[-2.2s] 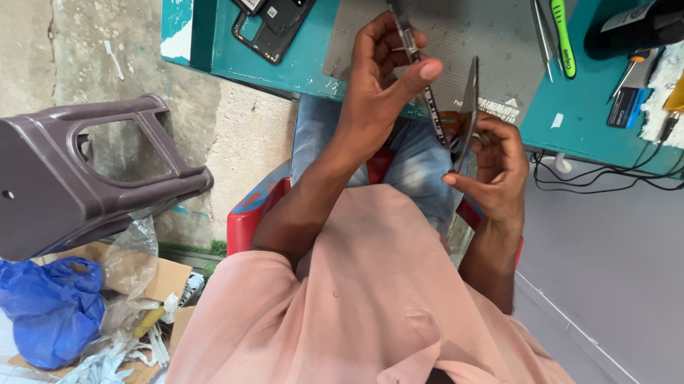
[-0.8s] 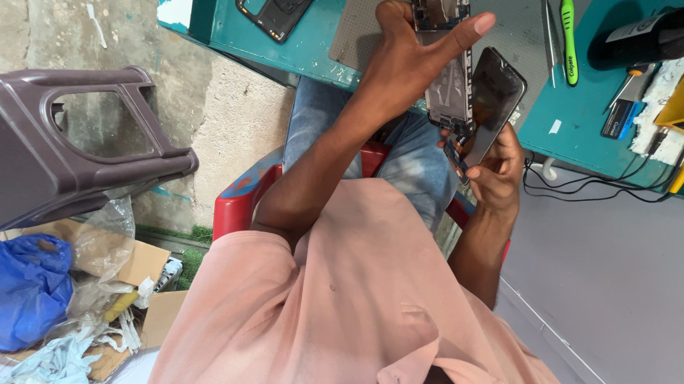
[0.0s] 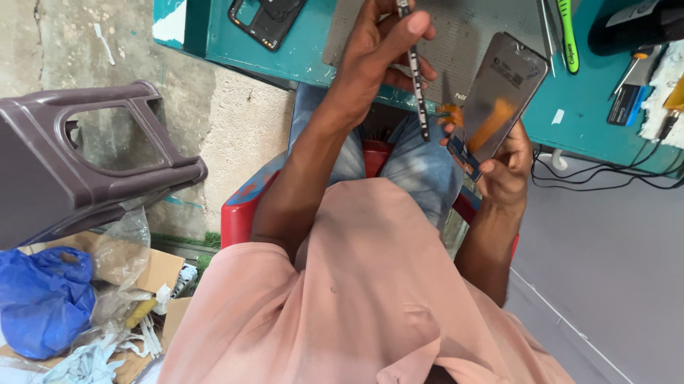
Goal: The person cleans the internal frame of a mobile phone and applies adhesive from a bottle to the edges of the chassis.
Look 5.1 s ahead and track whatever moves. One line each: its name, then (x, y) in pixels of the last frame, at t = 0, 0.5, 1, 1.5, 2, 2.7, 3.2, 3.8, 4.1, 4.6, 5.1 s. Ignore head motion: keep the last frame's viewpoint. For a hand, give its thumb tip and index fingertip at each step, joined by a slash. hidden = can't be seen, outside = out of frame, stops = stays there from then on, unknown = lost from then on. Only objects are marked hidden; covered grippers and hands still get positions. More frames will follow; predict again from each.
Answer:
phone chassis frame: (414, 62) (419, 79) (419, 77) (399, 69) (403, 71) (405, 73) (408, 73) (407, 72) (407, 71) (405, 73) (400, 70)
phone display panel with orange flex cable: (499, 101) (534, 95) (519, 92) (498, 117) (495, 118) (488, 120) (487, 125) (492, 134) (499, 147) (497, 155) (498, 149)
left hand: (411, 28)/(412, 5) (421, 70)/(424, 23) (411, 96)/(428, 26) (382, 92)/(414, 18) (390, 104)/(412, 12) (394, 107)/(415, 12) (395, 106)/(414, 20) (394, 103)/(413, 17) (396, 101)/(412, 17) (387, 96)/(415, 18) (379, 86)/(413, 17)
right hand: (487, 164)/(486, 103) (511, 155)/(504, 91) (471, 167)/(506, 108) (461, 186)/(498, 127) (459, 187)/(495, 128) (454, 184)/(493, 129) (449, 184)/(492, 125) (440, 181)/(493, 101) (439, 188)/(495, 120) (437, 192)/(498, 117) (438, 196)/(501, 119)

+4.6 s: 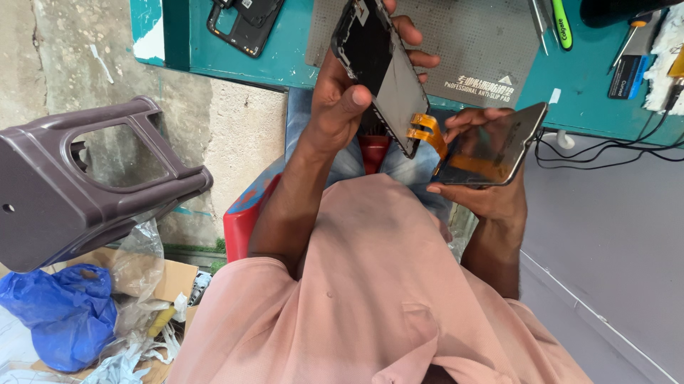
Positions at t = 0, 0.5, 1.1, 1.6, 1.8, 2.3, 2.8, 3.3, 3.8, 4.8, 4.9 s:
phone chassis frame: (381, 75) (376, 71) (377, 73) (381, 75) (381, 75) (379, 76) (365, 22) outside outside outside outside
phone display panel with orange flex cable: (488, 149) (489, 143) (487, 143) (474, 155) (472, 156) (479, 142) (536, 67) (523, 2) outside (477, 12) (476, 14)
left hand: (362, 101)/(388, 16) (353, 91)/(386, 14) (357, 98)/(387, 17) (362, 104)/(394, 20) (363, 104)/(393, 19) (358, 102)/(391, 20) (308, 14)/outside outside (385, 38)/outside (377, 47)/outside (376, 47)/outside
right hand: (431, 191)/(486, 110) (432, 194)/(490, 111) (430, 190)/(493, 110) (426, 202)/(478, 116) (426, 203)/(474, 120) (425, 196)/(482, 109) (458, 134)/(538, 40) (445, 77)/outside (436, 80)/outside (423, 97)/(451, 12) (422, 98)/(449, 15)

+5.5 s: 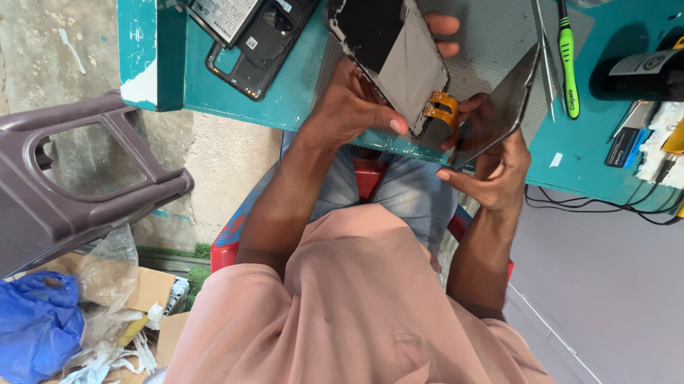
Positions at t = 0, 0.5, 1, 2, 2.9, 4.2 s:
phone chassis frame: (388, 53) (387, 54) (388, 55) (378, 44) stops
phone display panel with orange flex cable: (497, 111) (494, 113) (496, 109) (491, 108) (492, 106) (474, 115)
left hand: (405, 138)/(419, 33) (406, 136)/(418, 37) (408, 135)/(419, 40) (419, 139)/(419, 38) (419, 111)/(428, 42) (416, 108)/(427, 47)
right hand: (436, 172)/(473, 106) (434, 175)/(471, 110) (433, 172)/(474, 101) (430, 172)/(480, 92) (432, 171)/(482, 90) (424, 171)/(485, 106)

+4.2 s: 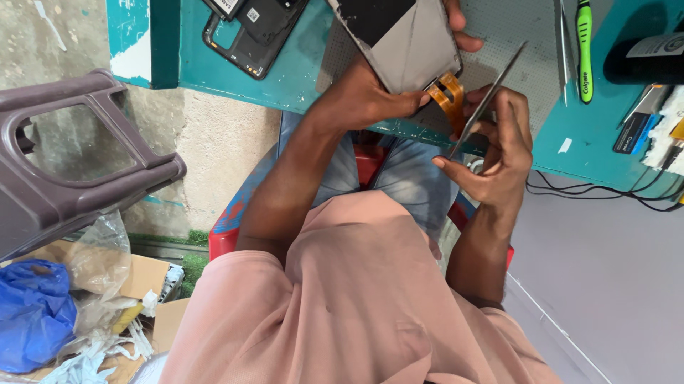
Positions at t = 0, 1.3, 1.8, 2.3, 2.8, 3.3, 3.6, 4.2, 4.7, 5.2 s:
phone display panel with orange flex cable: (486, 101) (472, 123) (474, 122) (470, 123) (473, 120) (480, 118) (478, 122) (478, 122) (472, 117) (474, 113)
left hand: (426, 93)/(443, 26) (430, 126)/(432, 31) (431, 133)/(435, 36) (429, 132)/(434, 47) (428, 141)/(435, 47) (431, 120)/(432, 33) (432, 126)/(431, 39) (431, 137)/(433, 45) (432, 132)/(428, 41) (430, 137)/(429, 48)
right hand: (430, 159)/(500, 91) (401, 171)/(528, 118) (408, 176)/(537, 122) (406, 181)/(541, 119) (404, 176)/(544, 115) (411, 173)/(549, 117) (406, 176)/(552, 115) (412, 179)/(555, 121) (411, 174)/(546, 118) (413, 174)/(548, 117)

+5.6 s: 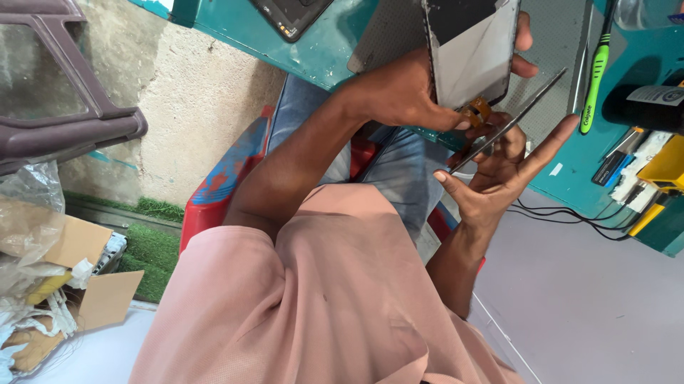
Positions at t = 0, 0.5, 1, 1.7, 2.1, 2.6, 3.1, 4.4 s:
phone chassis frame: (470, 32) (472, 30) (472, 28) (470, 38) (467, 37) (473, 45) (477, 52) (474, 48)
phone display panel with orange flex cable: (508, 122) (509, 123) (501, 122) (516, 110) (500, 99) (491, 97) (503, 106) (595, 86)
left hand: (468, 124)/(508, 39) (465, 113)/(511, 42) (459, 110)/(502, 41) (483, 72)/(503, 43) (431, 13)/(495, 41) (442, 21)/(500, 33) (456, 43)/(496, 6) (469, 107)/(492, 1)
right hand: (438, 170)/(571, 133) (436, 170)/(572, 134) (435, 166)/(574, 148) (437, 162)/(577, 142) (436, 162)/(569, 135) (430, 160)/(565, 134) (449, 175)/(518, 110) (605, 145)/(573, 81)

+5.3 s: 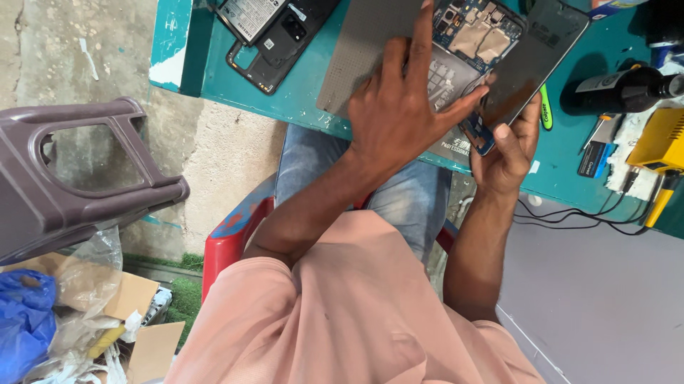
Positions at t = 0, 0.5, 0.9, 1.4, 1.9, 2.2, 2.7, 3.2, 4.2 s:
phone chassis frame: (460, 59) (452, 60) (398, 48) (388, 41) (388, 43) (388, 43) stops
phone display panel with orange flex cable: (524, 73) (526, 75) (505, 78) (475, 84) stops
left hand: (487, 89)/(425, 6) (479, 89)/(420, 1) (390, 66)/(412, 25) (381, 71)/(401, 17) (380, 78)/(400, 16) stops
right hand: (499, 127)/(524, 72) (500, 129)/(523, 71) (462, 136)/(495, 74) (440, 147)/(479, 81) (435, 145)/(485, 76) (436, 145)/(491, 81) (438, 146)/(499, 84) (437, 143)/(508, 85) (437, 147)/(510, 82)

